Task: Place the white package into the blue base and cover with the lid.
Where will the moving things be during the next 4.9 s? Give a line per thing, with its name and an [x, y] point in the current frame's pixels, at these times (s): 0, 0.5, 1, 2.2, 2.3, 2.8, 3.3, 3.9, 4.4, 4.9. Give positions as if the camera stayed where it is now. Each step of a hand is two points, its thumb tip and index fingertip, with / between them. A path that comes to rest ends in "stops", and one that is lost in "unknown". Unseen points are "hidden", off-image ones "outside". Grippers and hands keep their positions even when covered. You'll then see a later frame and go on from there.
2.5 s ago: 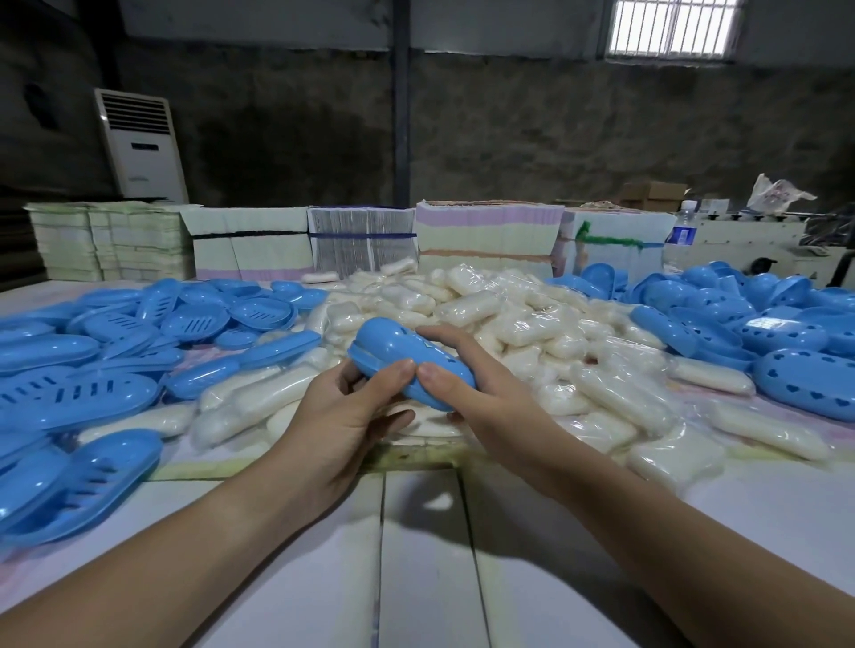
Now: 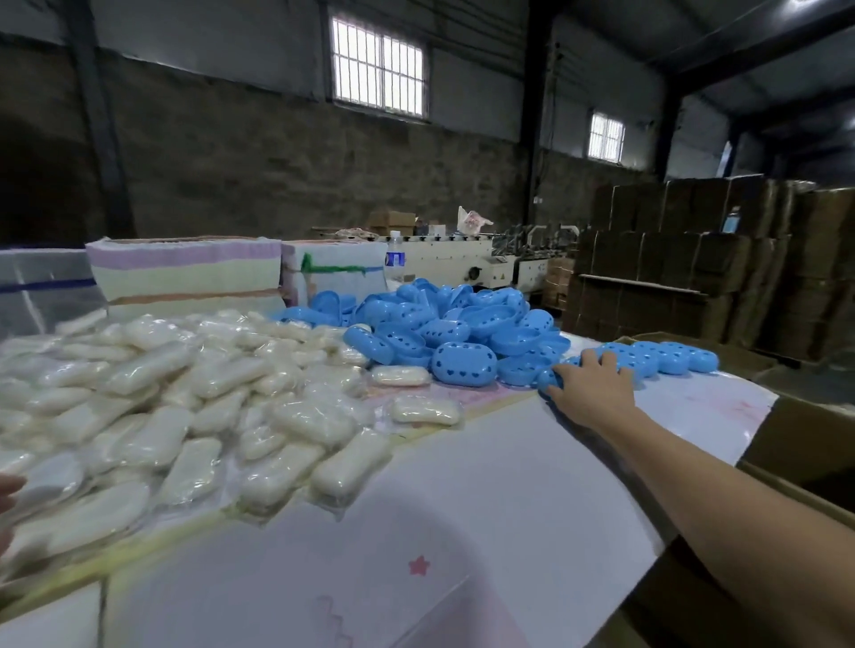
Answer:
white wrapped soap bar: [47, 481] [47, 481] [47, 481] [47, 481] [47, 481] [47, 481] [62, 460] [83, 431] [35, 455] [26, 465]

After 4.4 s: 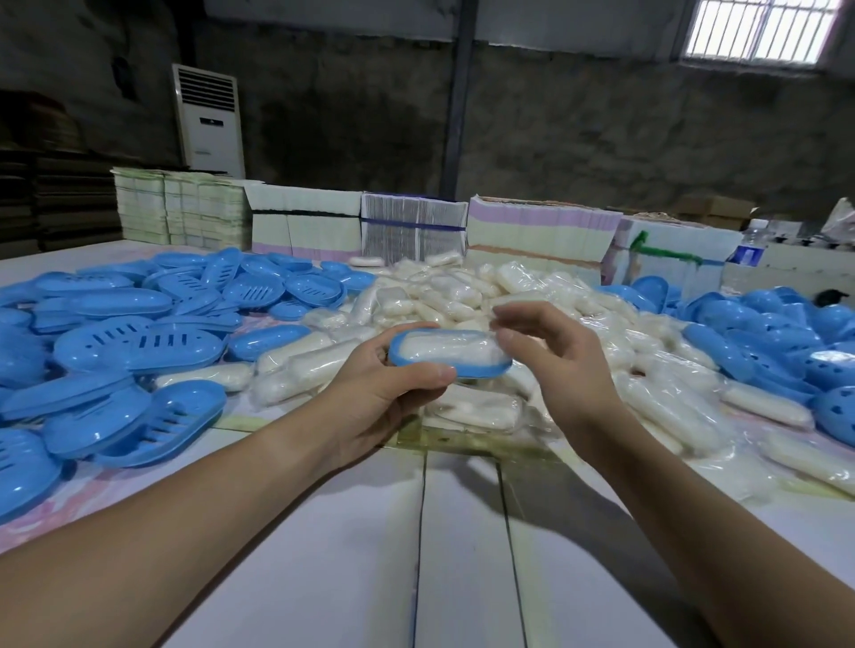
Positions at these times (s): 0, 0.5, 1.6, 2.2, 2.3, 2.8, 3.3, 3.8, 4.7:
blue slotted base: [449, 363] [449, 368] [473, 450] [476, 469] [475, 468] [478, 465] [448, 368] [440, 361] [440, 375]
white wrapped soap bar: [449, 347] [447, 351] [475, 431] [474, 449] [474, 448] [480, 447] [439, 356] [440, 344] hidden
blue perforated lid: [838, 414] [838, 414] [838, 414] [846, 416] [845, 414] [790, 350] [477, 336] [487, 354] [479, 385]
left hand: [447, 377]/[444, 331] [457, 391]/[446, 337] [470, 482]/[469, 409] [458, 495]/[465, 414] [460, 488]/[461, 411] [472, 498]/[475, 412] [468, 389]/[463, 344] [470, 374]/[455, 342] [475, 387]/[482, 355]
right hand: [494, 334]/[490, 313] [480, 343]/[476, 335] [571, 313]/[564, 293] outside outside [789, 346]/[827, 328] [485, 324]/[486, 279] [490, 331]/[484, 308] [473, 358]/[459, 340]

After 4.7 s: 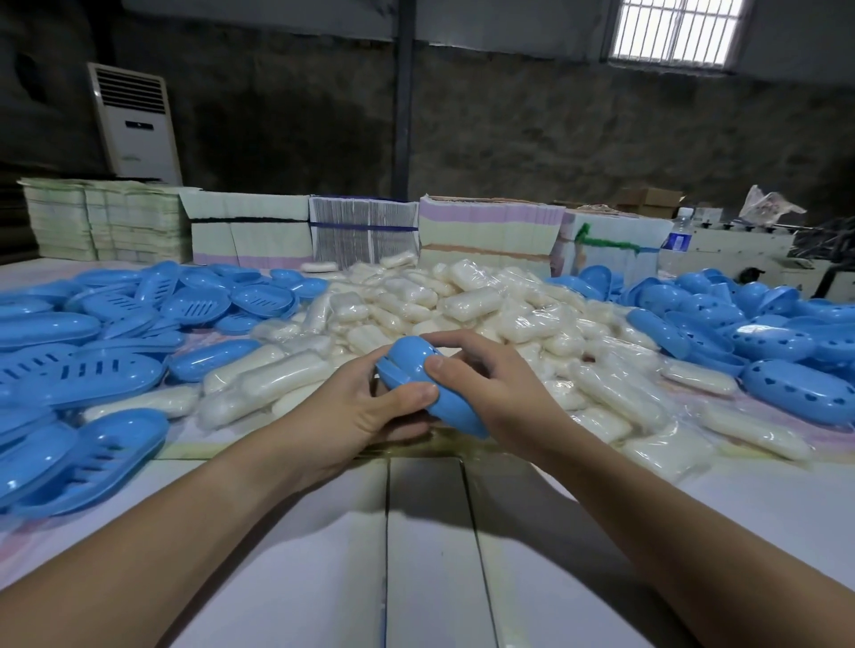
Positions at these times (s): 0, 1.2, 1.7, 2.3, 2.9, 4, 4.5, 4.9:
blue slotted base: [398, 379] [397, 389] [400, 376] [399, 390] [410, 367] [459, 373] hidden hidden
blue perforated lid: [438, 385] [436, 400] [448, 388] [441, 402] [414, 350] [463, 353] hidden hidden
left hand: [432, 388]/[438, 356] [444, 394]/[459, 366] [439, 374]/[453, 353] [440, 383]/[460, 359] [399, 329]/[420, 337] [420, 390]/[423, 330] unknown
right hand: [428, 360]/[413, 343] [421, 368]/[406, 352] [431, 355]/[418, 332] [424, 369]/[409, 349] [425, 390]/[430, 319] [463, 369]/[448, 335] unknown

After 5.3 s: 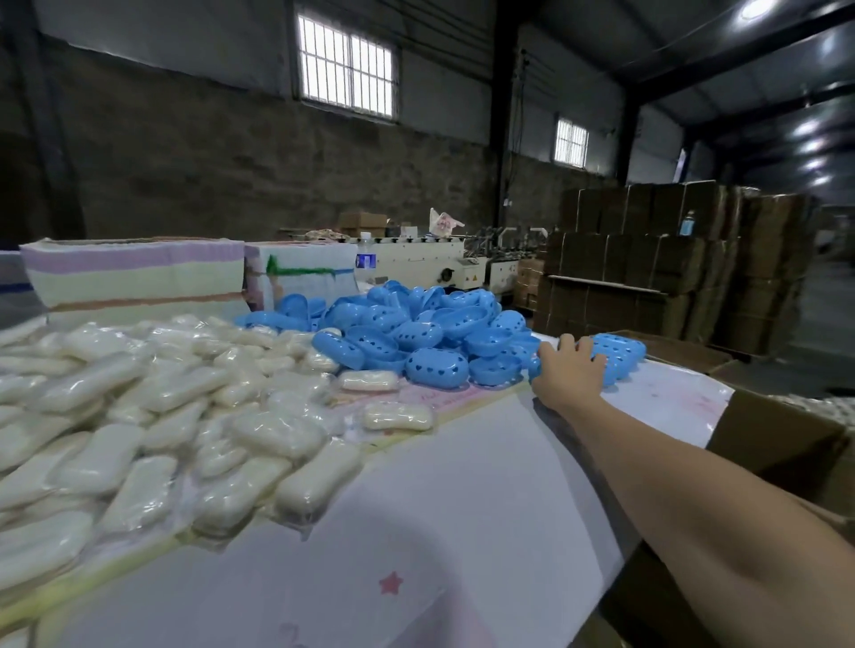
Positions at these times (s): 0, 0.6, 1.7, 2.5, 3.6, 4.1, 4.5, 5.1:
white wrapped soap bar: [40, 548] [40, 548] [40, 548] [40, 548] [54, 502] outside outside [48, 545]

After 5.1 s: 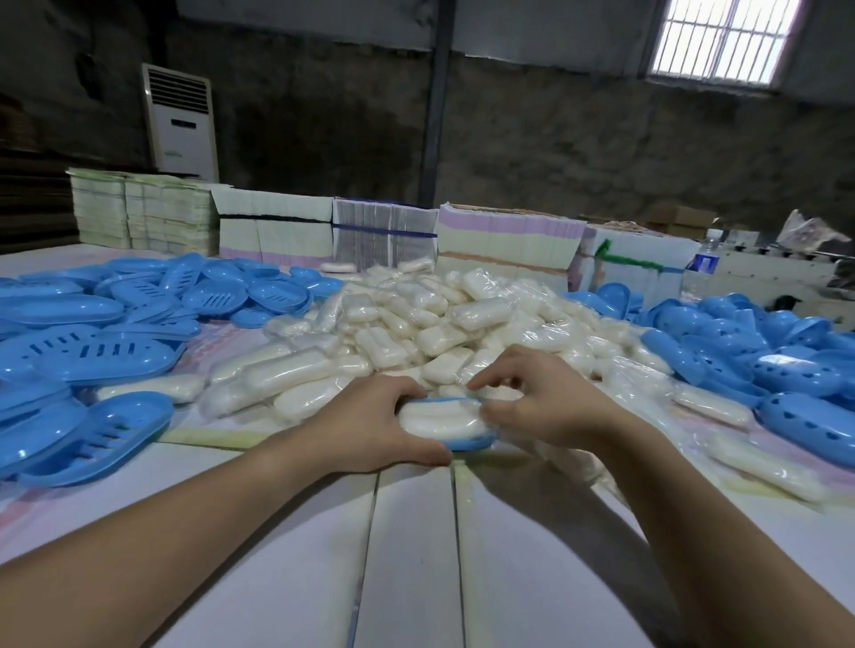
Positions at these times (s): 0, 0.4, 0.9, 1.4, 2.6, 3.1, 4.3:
blue slotted base: [450, 434] [441, 442] [449, 442] [451, 442] [433, 404] [413, 374] [455, 391]
white wrapped soap bar: [444, 418] [440, 426] [454, 424] [460, 424] [428, 388] [404, 360] hidden
blue perforated lid: [672, 355] [672, 355] [676, 348] [674, 346] [471, 358] [441, 362] [454, 371]
left hand: [450, 454]/[432, 405] [442, 477]/[438, 414] [445, 478]/[449, 388] [447, 464]/[447, 393] [434, 429]/[430, 379] [427, 388]/[439, 372] [429, 405]/[437, 349]
right hand: [482, 406]/[463, 383] [575, 329]/[565, 309] [677, 348]/[696, 332] [666, 357]/[678, 339] [490, 399]/[476, 335] [460, 397]/[453, 344] [468, 407]/[464, 353]

